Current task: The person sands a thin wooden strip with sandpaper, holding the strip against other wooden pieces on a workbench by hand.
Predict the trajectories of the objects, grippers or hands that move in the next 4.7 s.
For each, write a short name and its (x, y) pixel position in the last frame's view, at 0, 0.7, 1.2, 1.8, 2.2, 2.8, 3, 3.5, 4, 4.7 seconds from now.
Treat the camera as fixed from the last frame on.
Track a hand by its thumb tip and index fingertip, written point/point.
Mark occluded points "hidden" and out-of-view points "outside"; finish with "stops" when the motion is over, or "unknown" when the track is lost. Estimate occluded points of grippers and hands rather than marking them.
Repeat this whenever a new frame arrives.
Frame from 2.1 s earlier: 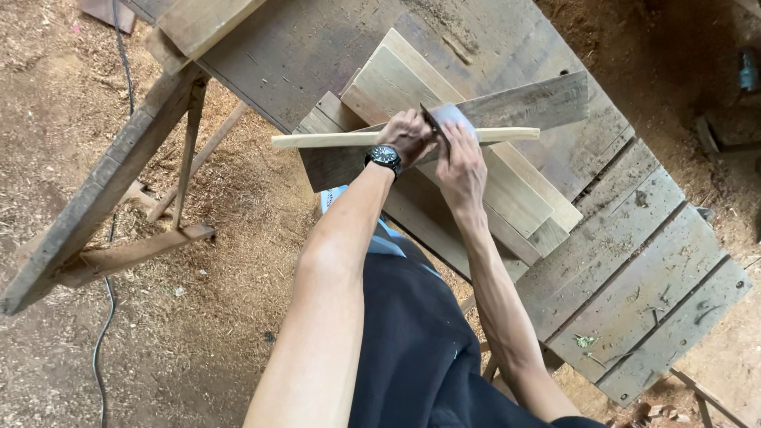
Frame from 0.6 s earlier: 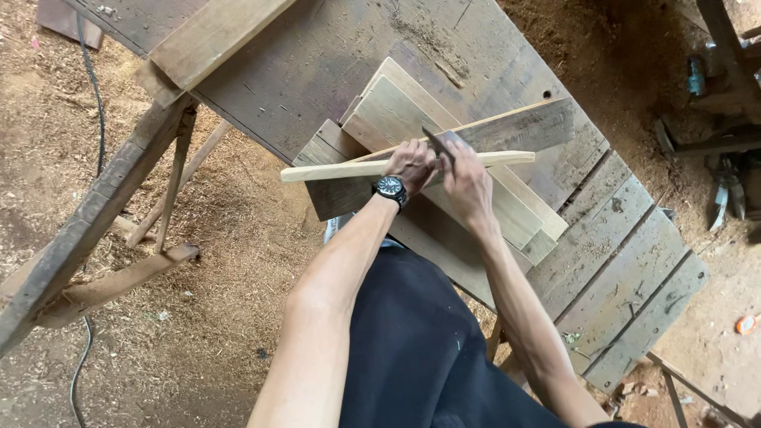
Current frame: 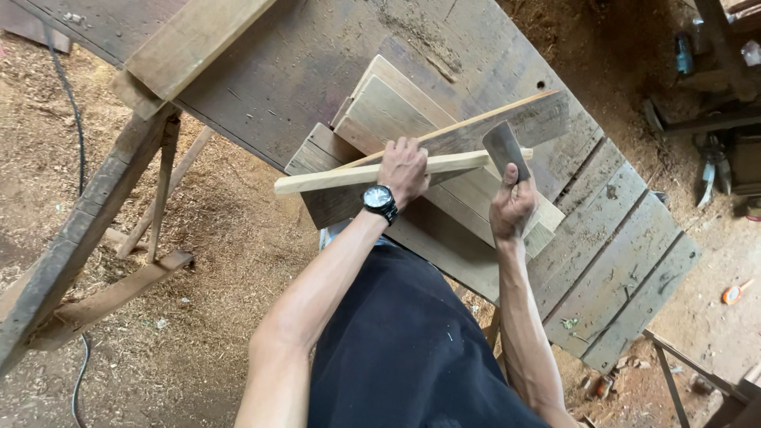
thin pale wooden strip: (403, 170) (406, 175) (404, 180) (389, 167) (385, 160) (377, 161) (374, 160) (381, 162) (380, 164) (376, 166)
folded sheet of sandpaper: (505, 151) (505, 145) (458, 161) (466, 137) (447, 138) (430, 136) (482, 125) (431, 141) (492, 128) (473, 144)
dark grey weathered plank: (442, 155) (451, 162) (450, 165) (436, 151) (430, 147) (419, 153) (422, 148) (426, 152) (428, 150) (422, 155)
left hand: (422, 173)/(414, 165) (425, 173)/(415, 171) (424, 178)/(413, 174) (408, 162)/(401, 162) (404, 158)/(392, 156) (397, 155)/(388, 155) (403, 162)/(388, 157) (401, 167)/(388, 159) (402, 167)/(386, 162) (433, 166)/(424, 158)
right hand: (507, 168)/(500, 174) (491, 171)/(489, 153) (468, 183)/(461, 168) (469, 160)/(466, 145) (457, 166)/(451, 149) (441, 168)/(433, 144) (462, 152)/(461, 133) (436, 168)/(431, 156) (479, 147)/(483, 133) (456, 169)/(464, 148)

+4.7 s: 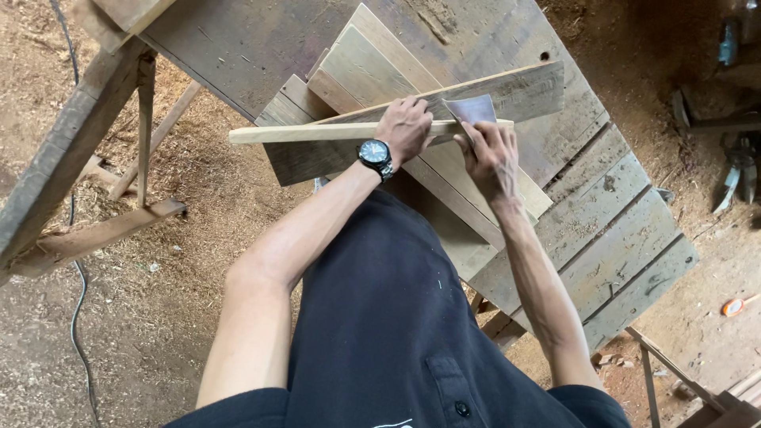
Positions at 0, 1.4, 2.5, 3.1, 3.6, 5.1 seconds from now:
folded sheet of sandpaper: (473, 115) (467, 112) (460, 112) (460, 104) (447, 107) (449, 107)
left hand: (431, 136)/(423, 127) (427, 130)/(418, 121) (426, 129)/(417, 116) (421, 134)/(415, 122) (418, 131)/(408, 121) (426, 132)/(413, 116)
right hand: (453, 141)/(464, 119) (449, 124)/(446, 107) (450, 123)/(446, 103) (450, 113)/(449, 97) (440, 123)/(437, 100) (440, 123)/(438, 99)

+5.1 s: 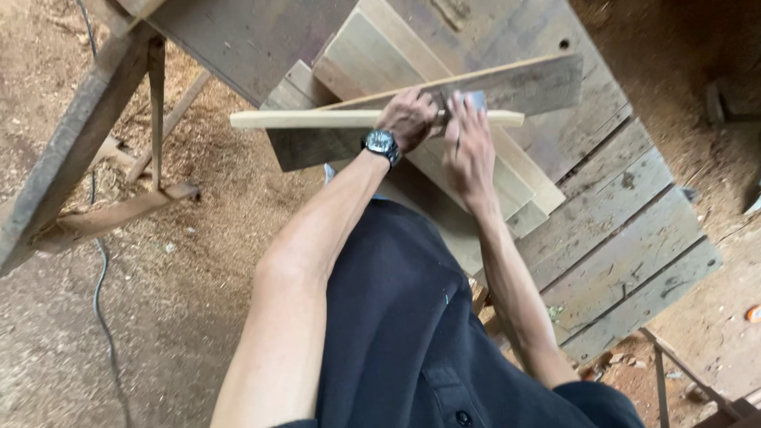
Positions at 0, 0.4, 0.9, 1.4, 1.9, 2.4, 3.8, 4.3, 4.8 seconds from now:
thin pale wooden strip: (376, 119) (378, 119) (376, 114) (376, 116) (379, 118) (380, 116) (387, 116) (385, 117) (391, 109)
folded sheet of sandpaper: (466, 105) (463, 103) (465, 85) (460, 103) (464, 102) (469, 87) (472, 90) (471, 111) (479, 95)
left hand: (441, 128)/(428, 112) (432, 116)/(425, 113) (437, 126)/(428, 103) (437, 127)/(429, 106) (435, 115)/(429, 114) (436, 117)/(432, 109) (447, 125)/(437, 111) (449, 124)/(441, 114) (453, 117)/(442, 106)
right hand: (456, 121)/(455, 96) (454, 114)/(452, 92) (456, 99)/(455, 81) (452, 121)/(451, 97) (461, 112)/(459, 90) (453, 106)/(454, 84) (463, 99)/(465, 78) (463, 129)/(464, 102) (470, 103)/(469, 85)

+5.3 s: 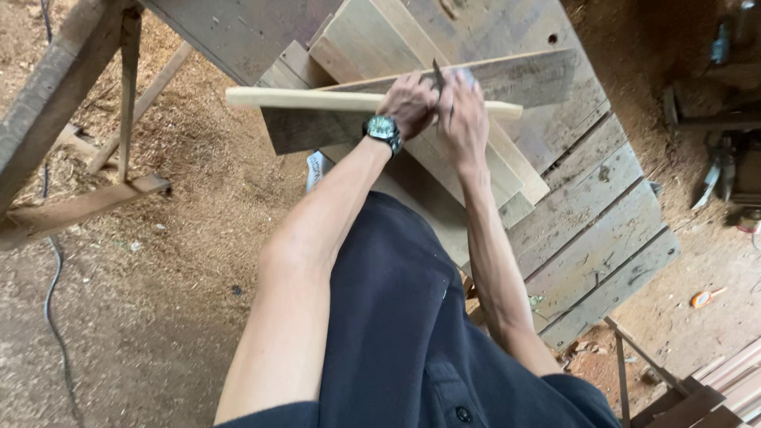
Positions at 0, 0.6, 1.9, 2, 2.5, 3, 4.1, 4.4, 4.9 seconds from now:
folded sheet of sandpaper: (455, 81) (458, 88) (449, 81) (448, 103) (450, 80) (444, 72) (441, 88) (436, 81) (445, 89)
left hand: (435, 103)/(435, 86) (411, 103)/(409, 100) (406, 102)/(406, 100) (407, 105)/(405, 103) (406, 99)/(405, 96) (402, 94)/(401, 93) (399, 101)/(396, 89) (400, 101)/(395, 90) (406, 101)/(402, 89)
right hand: (449, 96)/(450, 74) (451, 102)/(449, 79) (439, 102)/(443, 77) (440, 117)/(442, 90) (438, 91)/(440, 69) (436, 90)/(438, 70) (426, 111)/(430, 85) (432, 89)/(431, 75) (438, 89)/(438, 72)

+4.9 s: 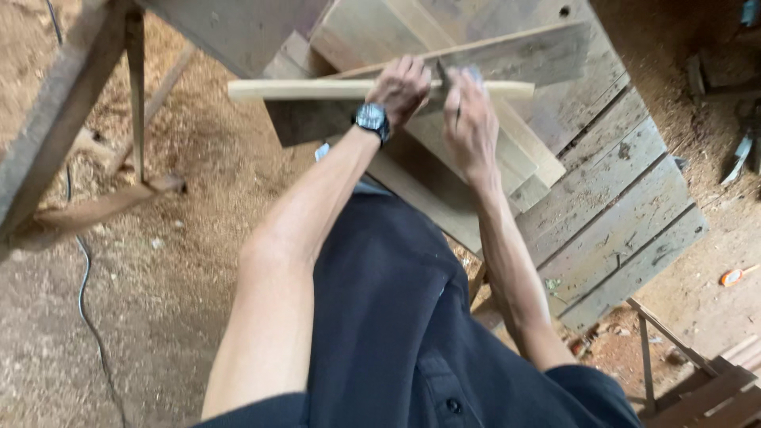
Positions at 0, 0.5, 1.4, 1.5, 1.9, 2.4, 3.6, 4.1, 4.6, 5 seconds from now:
folded sheet of sandpaper: (461, 80) (455, 72) (454, 65) (449, 66) (454, 72) (459, 66) (462, 54) (466, 108) (538, 94) (618, 106)
left hand: (422, 94)/(418, 81) (419, 85)/(416, 85) (423, 90)/(416, 79) (428, 85)/(422, 71) (425, 87)/(415, 76) (422, 84)/(417, 75) (423, 77)/(420, 71) (422, 82)/(417, 84) (417, 94)/(412, 80) (423, 87)/(417, 72)
right hand: (454, 81)/(454, 62) (452, 74)/(447, 88) (445, 73)/(445, 57) (444, 75)/(444, 57) (446, 96)/(446, 68) (447, 85)/(445, 55) (453, 81)/(454, 51) (462, 132)/(460, 105) (569, 69)/(537, 101) (647, 101)/(610, 132)

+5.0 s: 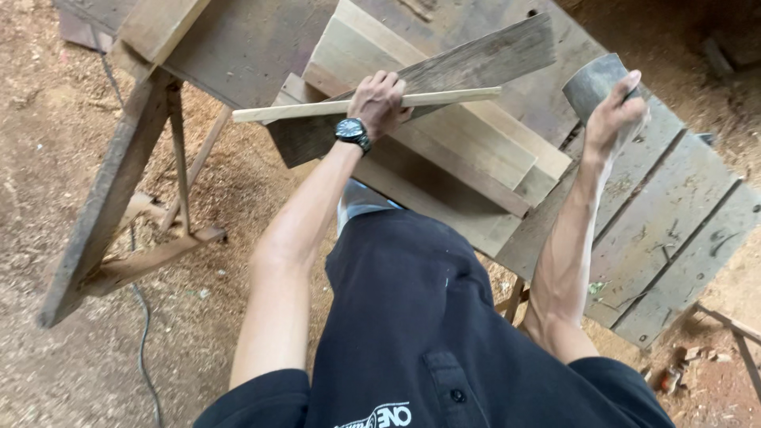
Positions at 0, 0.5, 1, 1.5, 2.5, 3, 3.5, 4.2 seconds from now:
thin pale wooden strip: (367, 105) (362, 109) (363, 116) (361, 120) (352, 120) (353, 118) (366, 121) (372, 129)
folded sheet of sandpaper: (597, 88) (469, 91) (461, 86) (456, 89) (447, 88) (453, 93) (462, 96) (468, 114)
left hand: (407, 106)/(398, 94) (431, 116)/(421, 101) (433, 119)/(419, 108) (420, 125)/(413, 109) (425, 125)/(407, 111) (426, 125)/(408, 109) (430, 123)/(419, 114) (432, 135)/(423, 119)
right hand: (624, 77)/(596, 115) (445, 119)/(455, 89) (439, 109)/(447, 80) (444, 114)/(445, 87) (439, 110)/(439, 83) (445, 121)/(446, 98) (452, 116)/(451, 97) (455, 128)/(456, 110)

